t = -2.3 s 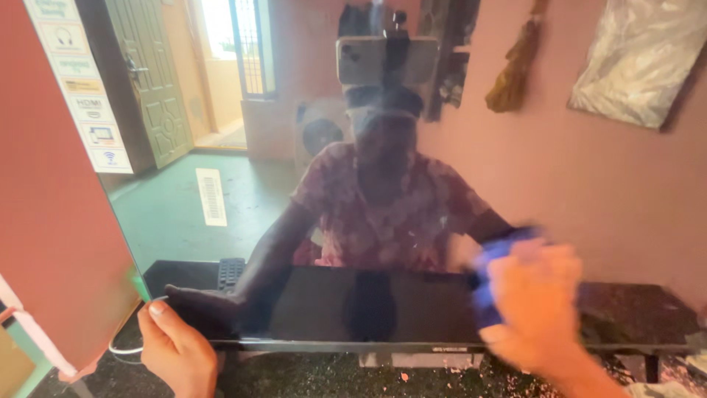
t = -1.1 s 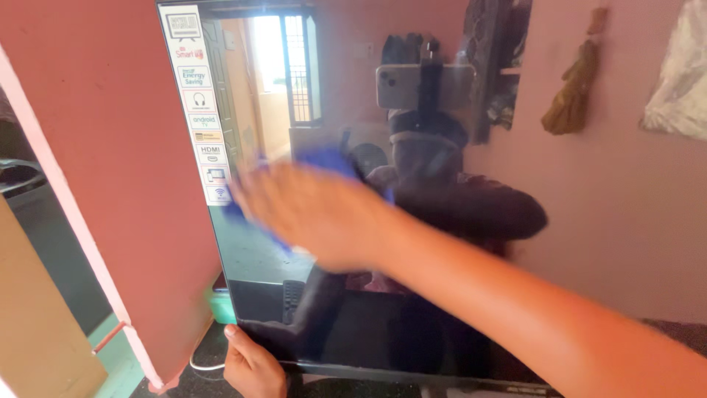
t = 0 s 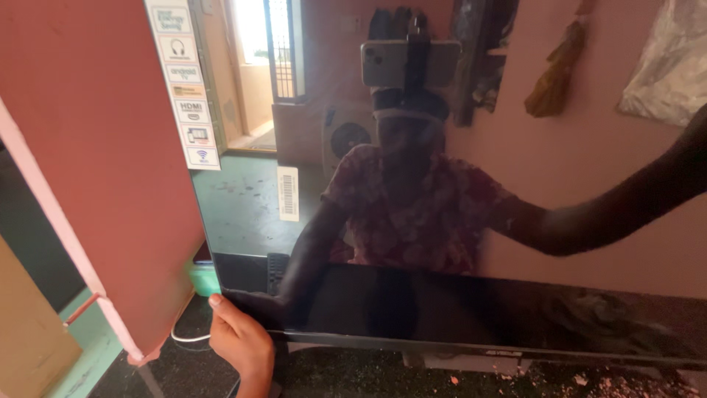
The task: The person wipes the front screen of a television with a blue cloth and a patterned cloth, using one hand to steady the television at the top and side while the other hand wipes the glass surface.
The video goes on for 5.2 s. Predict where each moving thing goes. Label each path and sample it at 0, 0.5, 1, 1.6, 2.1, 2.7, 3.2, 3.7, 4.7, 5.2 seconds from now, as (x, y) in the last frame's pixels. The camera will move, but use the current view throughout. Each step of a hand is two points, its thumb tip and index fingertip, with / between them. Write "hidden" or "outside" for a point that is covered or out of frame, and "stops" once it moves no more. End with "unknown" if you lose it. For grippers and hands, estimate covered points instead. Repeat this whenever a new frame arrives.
blue cloth: hidden (368, 207) (366, 143) (320, 163) (316, 311) (475, 262) (658, 164) (444, 250) (471, 158) (541, 100)
left hand: (213, 296)/(235, 296) (212, 298)/(242, 309) (211, 309)/(238, 297) (203, 302)/(242, 292) (207, 297)/(234, 286) (293, 292)/(228, 280) (284, 283)/(208, 274) (343, 304)/(284, 272) (368, 323)/(402, 291) (379, 347)/(398, 283)

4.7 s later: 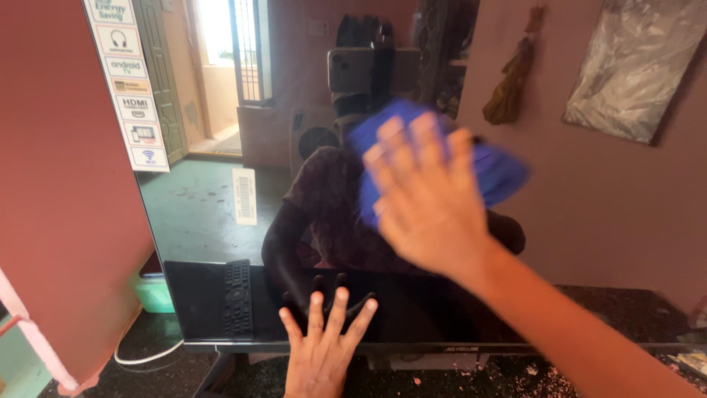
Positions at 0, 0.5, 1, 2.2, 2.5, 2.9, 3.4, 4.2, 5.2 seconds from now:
blue cloth: (433, 164) (497, 107) (636, 97) (507, 59) (451, 93) (362, 58) (327, 37) (501, 298) (615, 307)
left hand: (338, 336)/(372, 300) (350, 360)/(368, 293) (351, 353)/(370, 294) (352, 357)/(367, 292) (350, 356)/(366, 293) (354, 356)/(366, 294) (334, 323)/(288, 283) (378, 339)/(354, 298) (562, 356)/(558, 310)
right hand: (384, 204)/(378, 149) (441, 134)/(462, 68) (556, 114)/(596, 41) (426, 66)/(446, 19) (373, 139)/(384, 59) (291, 106)/(302, 26) (242, 85)/(247, 2) (443, 322)/(464, 275) (573, 320)/(591, 280)

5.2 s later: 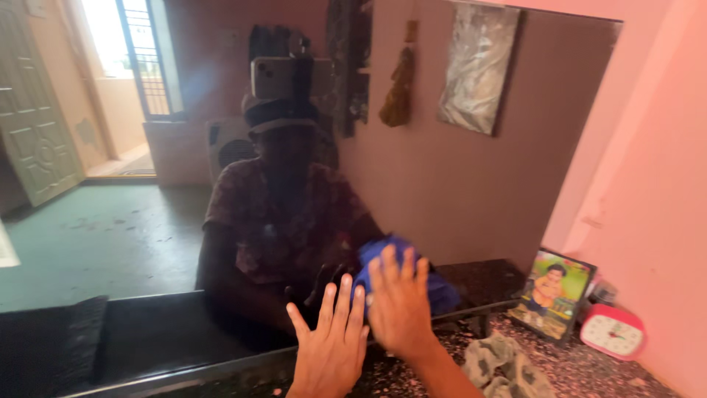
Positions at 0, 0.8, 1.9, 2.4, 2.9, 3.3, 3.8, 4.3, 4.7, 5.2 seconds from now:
blue cloth: (400, 281) (389, 278) (488, 255) (402, 280) (503, 263) (414, 269) (485, 258) (478, 256) (456, 257) (511, 261)
left hand: (366, 332)/(358, 291) (320, 264)/(293, 226) (358, 325)/(360, 288) (353, 321)/(338, 282) (356, 320)/(340, 282) (369, 335)/(365, 294) (367, 330)/(360, 291) stops
right hand: (372, 298)/(380, 259) (357, 294)/(369, 256) (458, 246)/(497, 219) (373, 290)/(390, 252) (487, 247)/(523, 229) (381, 278)/(402, 240) (458, 250)/(496, 225) (448, 254)/(484, 224) (426, 261)/(461, 231) (491, 246)/(527, 223)

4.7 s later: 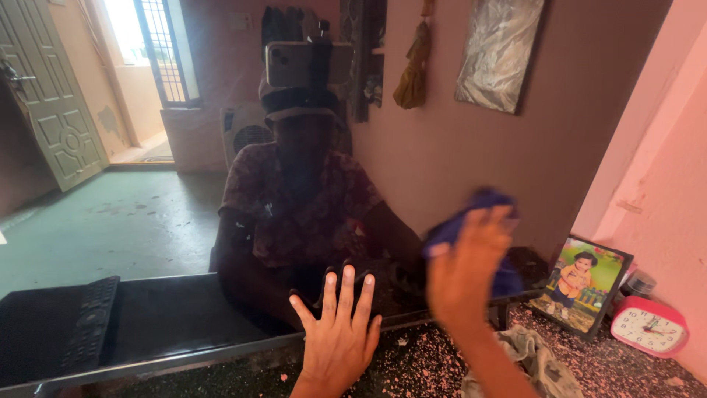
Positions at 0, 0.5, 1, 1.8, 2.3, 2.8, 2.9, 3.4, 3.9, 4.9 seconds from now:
blue cloth: (475, 245) (536, 250) (422, 265) (406, 268) (515, 248) (431, 256) (468, 243) (442, 255) (508, 245) (444, 250)
right hand: (443, 249)/(482, 217) (514, 234)/(556, 209) (383, 277)/(404, 236) (373, 285)/(383, 244) (502, 232)/(541, 205) (404, 265)/(410, 229) (446, 246)/(466, 209) (414, 258)/(437, 222) (487, 234)/(525, 202) (418, 250)/(450, 214)

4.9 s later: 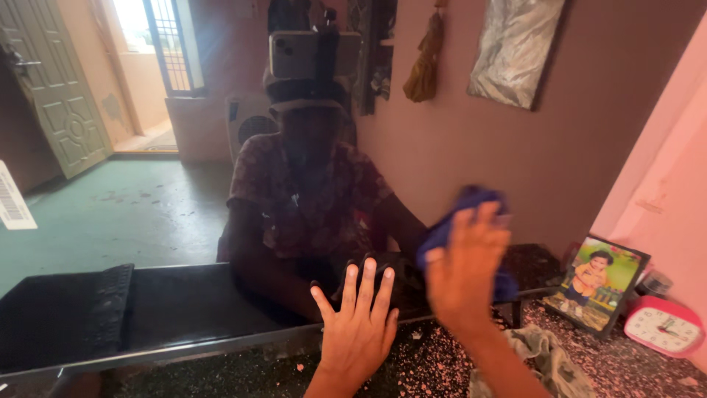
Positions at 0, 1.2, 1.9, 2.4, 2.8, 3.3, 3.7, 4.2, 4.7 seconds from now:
blue cloth: (470, 245) (434, 199) (335, 177) (263, 171) (212, 225) (177, 228) (98, 183) (3, 214) (90, 320)
left hand: (394, 312)/(388, 272) (391, 315)/(385, 276) (343, 322)/(332, 277) (199, 314)/(136, 279) (196, 311)/(118, 278) (162, 329)/(81, 285) (129, 325)/(63, 285) (59, 344)/outside outside
right hand: (442, 245)/(477, 209) (391, 207)/(420, 158) (288, 205)/(292, 142) (220, 213)/(211, 146) (169, 263)/(151, 204) (124, 258)/(110, 195) (44, 233)/(4, 169) outside (55, 390)/(1, 363)

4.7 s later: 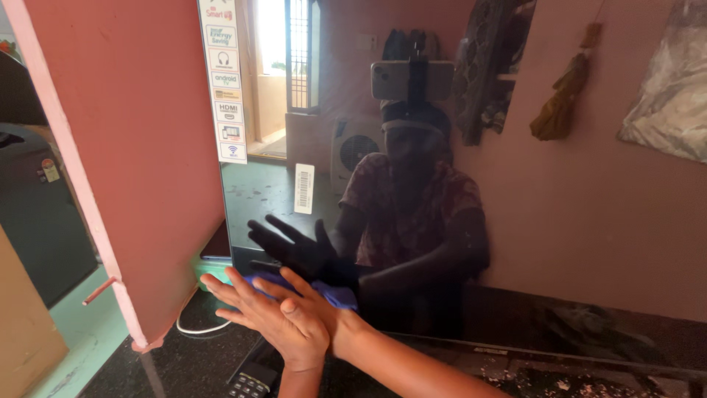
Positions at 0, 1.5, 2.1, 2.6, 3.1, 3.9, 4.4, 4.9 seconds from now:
blue cloth: (304, 292) (238, 310) (501, 358) (640, 390) outside (630, 353) (623, 344) (541, 327)
left hand: (284, 299)/(224, 272) (325, 283)/(267, 252) (405, 309)/(368, 267) (409, 314)/(373, 270) (424, 319)/(392, 271) (455, 334)/(442, 290) (454, 334)/(441, 292) (449, 333)/(425, 286)
right hand: (277, 342)/(250, 310) (300, 369)/(287, 337) (475, 387)/(462, 355) (591, 373)/(578, 351) (657, 385)/(642, 368) (594, 363)/(611, 324) (599, 350)/(628, 314) (515, 328)/(526, 283)

